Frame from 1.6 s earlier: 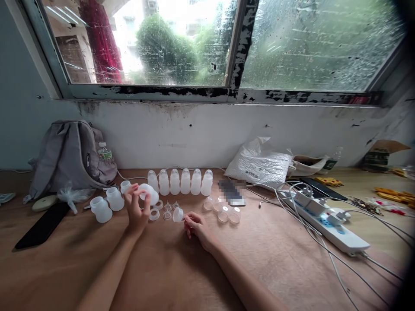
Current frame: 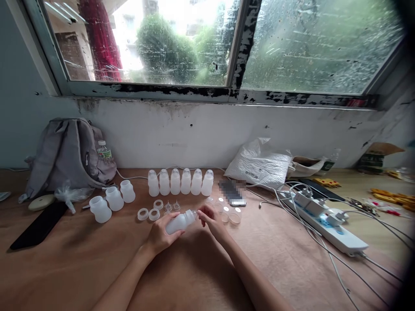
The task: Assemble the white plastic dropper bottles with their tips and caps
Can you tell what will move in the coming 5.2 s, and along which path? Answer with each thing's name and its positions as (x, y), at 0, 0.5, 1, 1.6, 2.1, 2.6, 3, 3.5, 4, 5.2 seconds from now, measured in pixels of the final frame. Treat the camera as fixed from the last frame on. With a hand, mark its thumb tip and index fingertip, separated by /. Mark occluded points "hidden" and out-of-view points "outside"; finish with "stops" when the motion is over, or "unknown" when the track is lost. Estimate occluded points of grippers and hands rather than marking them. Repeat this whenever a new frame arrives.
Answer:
white plastic bottle: (177, 224) (178, 226) (178, 226) (177, 227) (182, 225) (183, 225) (182, 221) (180, 221) (182, 223) (183, 229)
clear plastic cap: (224, 215) (224, 215) (224, 215) (224, 215) (224, 215) (224, 215) (224, 213) (203, 205) (198, 211) (200, 219)
left hand: (182, 230)/(181, 213) (184, 234)/(183, 216) (184, 233)/(183, 217) (185, 228)/(184, 219) (189, 233)/(184, 219) (191, 231)/(184, 221) (185, 227)/(182, 213) (184, 228)/(181, 211) (185, 231)/(182, 214) (186, 235)/(183, 219)
right hand: (198, 210)/(200, 216) (198, 209)/(207, 221) (197, 210)/(206, 220) (191, 215)/(188, 213) (190, 216)/(189, 209) (192, 216)/(188, 207) (221, 205)/(222, 201) (209, 202)/(205, 196) (202, 209)/(199, 204) (201, 216)/(200, 213)

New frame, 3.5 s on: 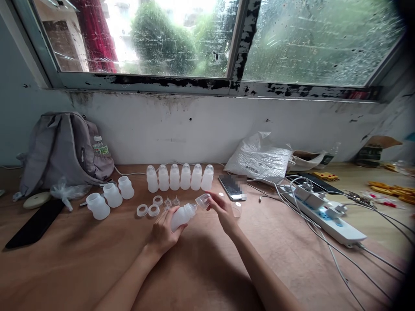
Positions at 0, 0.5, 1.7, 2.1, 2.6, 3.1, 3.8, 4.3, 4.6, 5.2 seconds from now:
white plastic bottle: (180, 218) (182, 219) (184, 226) (183, 223) (180, 213) (169, 203) (141, 184) stops
white collar with clear tip: (190, 210) (192, 210) (195, 216) (190, 213) (180, 202) (167, 189) (139, 174) stops
clear plastic cap: (203, 200) (198, 207) (200, 214) (193, 211) (180, 198) (166, 186) (139, 170) stops
left hand: (184, 224)/(180, 207) (185, 227)/(182, 210) (187, 232)/(184, 215) (188, 228)/(184, 210) (183, 221)/(175, 200) (168, 185)/(168, 181) (141, 170)/(140, 167) (141, 171)/(139, 167) (134, 168)/(131, 165) (159, 212)/(153, 205)
right hand: (209, 198)/(205, 192) (202, 205)/(199, 200) (202, 212)/(201, 209) (193, 219)/(194, 202) (197, 207)/(197, 198) (198, 206)/(197, 199) (197, 206)/(196, 200) (194, 208)/(193, 201) (193, 210)/(192, 202) (179, 224)/(174, 218)

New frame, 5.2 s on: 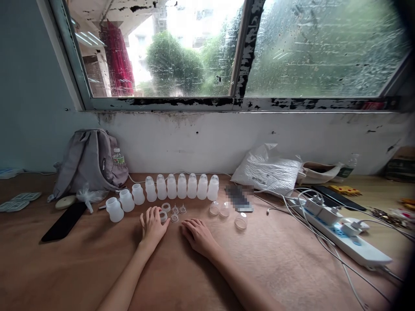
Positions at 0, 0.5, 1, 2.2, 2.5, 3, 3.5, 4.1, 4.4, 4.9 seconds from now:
white screw collar: (163, 217) (163, 214) (182, 227) (180, 231) (181, 231) (180, 229) (183, 229) (194, 222) stops
clear silicone tip: (175, 218) (174, 217) (189, 224) (182, 230) (183, 228) (182, 227) (183, 227) (194, 220) stops
left hand: (166, 218)/(161, 211) (166, 216)/(162, 209) (183, 233)/(183, 220) (183, 236)/(184, 226) (182, 235)/(184, 225) (184, 235)/(185, 223) (182, 224)/(182, 225) (193, 222)/(193, 218) (193, 225)/(195, 217) (191, 226)/(194, 219)
right hand: (185, 230)/(180, 225) (175, 218)/(176, 217) (192, 223)/(188, 219) (185, 230)/(181, 231) (186, 230)/(181, 225) (186, 225)/(184, 227) (185, 224)/(183, 222) (196, 220)/(198, 219) stops

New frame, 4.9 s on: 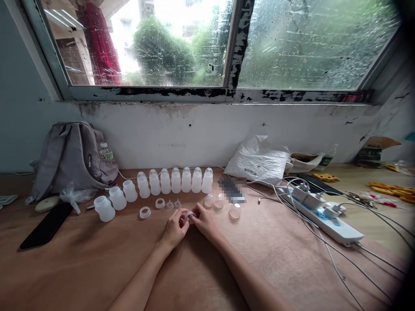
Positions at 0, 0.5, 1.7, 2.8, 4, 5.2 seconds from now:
white plastic bottle: (130, 191) (130, 191) (130, 191) (133, 195) (177, 214) (179, 218)
white screw collar: (189, 216) (189, 219) (177, 216) (183, 213) (189, 209) (191, 212)
clear silicone tip: (189, 215) (189, 218) (176, 213) (184, 207) (194, 208) (195, 209)
left hand: (187, 221)/(189, 213) (187, 223)/(190, 216) (181, 212)/(182, 214) (136, 193)/(135, 190) (178, 219)/(178, 206) (183, 222)/(184, 208)
right hand: (192, 216)/(194, 216) (192, 217)/(195, 218) (184, 218)/(186, 225) (191, 212)/(192, 215) (198, 208)/(198, 207) (199, 205)/(198, 211)

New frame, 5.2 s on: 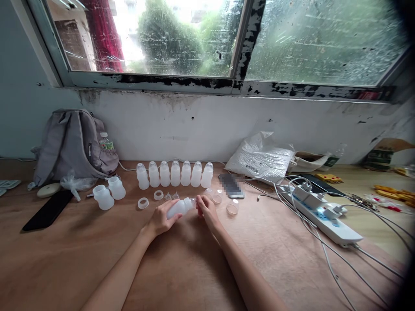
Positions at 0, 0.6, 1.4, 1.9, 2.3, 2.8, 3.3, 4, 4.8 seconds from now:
white screw collar: (189, 204) (191, 203) (187, 200) (188, 202) (188, 202) (188, 203) (190, 202) (190, 208) (175, 195)
clear silicone tip: (193, 201) (194, 200) (192, 197) (193, 198) (193, 199) (193, 199) (194, 198) (195, 205) (176, 190)
clear plastic cap: (207, 194) (207, 194) (207, 196) (199, 194) (196, 197) (199, 195) (195, 199) (195, 205) (175, 191)
right hand: (197, 198)/(195, 204) (193, 200)/(189, 197) (208, 197)/(209, 186) (204, 196)/(206, 187) (200, 199)/(201, 188) (206, 196)/(206, 186) (201, 197)/(199, 192) (199, 202)/(198, 203) (201, 197)/(199, 190)

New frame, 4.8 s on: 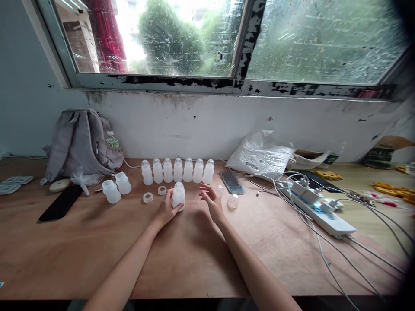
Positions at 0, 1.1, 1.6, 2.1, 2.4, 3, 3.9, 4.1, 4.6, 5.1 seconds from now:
white plastic bottle: (178, 198) (140, 179) (136, 179) stops
white screw collar: (179, 189) (137, 167) (134, 169) stops
white screw collar: (148, 198) (148, 198) (148, 198) (148, 198) (148, 198) (150, 198) (173, 198) (179, 203) (182, 208) (179, 208)
clear silicone tip: (179, 185) (137, 162) (135, 163) stops
clear silicone tip: (179, 191) (179, 191) (179, 191) (179, 191) (179, 191) (179, 191) (181, 209) (185, 209) (182, 208) (181, 207)
clear plastic cap: (179, 186) (137, 163) (133, 166) stops
left hand: (183, 203)/(178, 192) (140, 165)/(135, 163) (137, 167)/(133, 167) (135, 167)/(132, 162) (152, 182)/(154, 177) (153, 199)/(151, 189) (178, 202)/(176, 193) (185, 208)/(183, 200) (186, 215)/(186, 205) (182, 212)/(183, 201)
right hand: (203, 191)/(201, 185) (199, 194)/(198, 192) (200, 194)/(198, 192) (200, 195)/(199, 191) (200, 195)/(199, 192) (199, 198)/(195, 196) (184, 210)/(182, 205) (188, 207)/(183, 200) (193, 204)/(188, 200) (182, 206)/(181, 206)

